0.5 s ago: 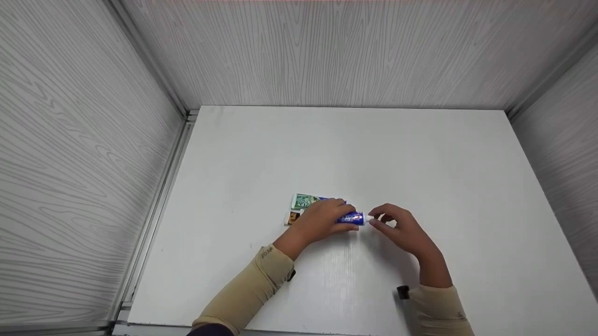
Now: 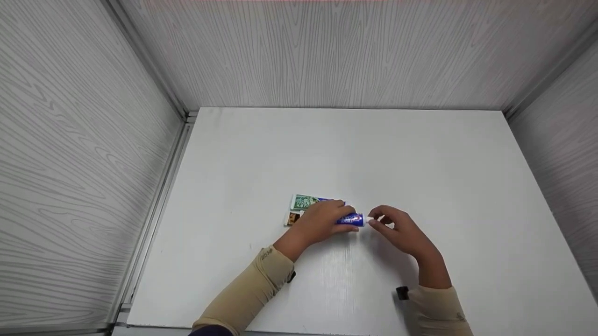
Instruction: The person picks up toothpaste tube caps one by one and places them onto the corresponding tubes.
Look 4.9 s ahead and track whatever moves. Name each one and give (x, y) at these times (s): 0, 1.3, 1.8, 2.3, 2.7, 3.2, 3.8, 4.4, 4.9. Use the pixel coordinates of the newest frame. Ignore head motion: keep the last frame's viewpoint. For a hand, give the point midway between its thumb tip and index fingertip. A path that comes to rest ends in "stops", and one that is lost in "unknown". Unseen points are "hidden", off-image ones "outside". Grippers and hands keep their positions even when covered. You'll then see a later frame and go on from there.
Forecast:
blue and green toothpaste tube: (336, 217) (337, 221) (336, 221) (337, 221) (337, 220) (336, 218) (334, 212) (326, 198) (322, 193)
small white toothpaste cap: (370, 220) (370, 224) (370, 223) (372, 224) (371, 223) (371, 220) (368, 215) (358, 202) (354, 195)
left hand: (352, 218) (352, 220) (352, 220) (353, 221) (352, 220) (352, 218) (350, 210) (343, 195) (340, 188)

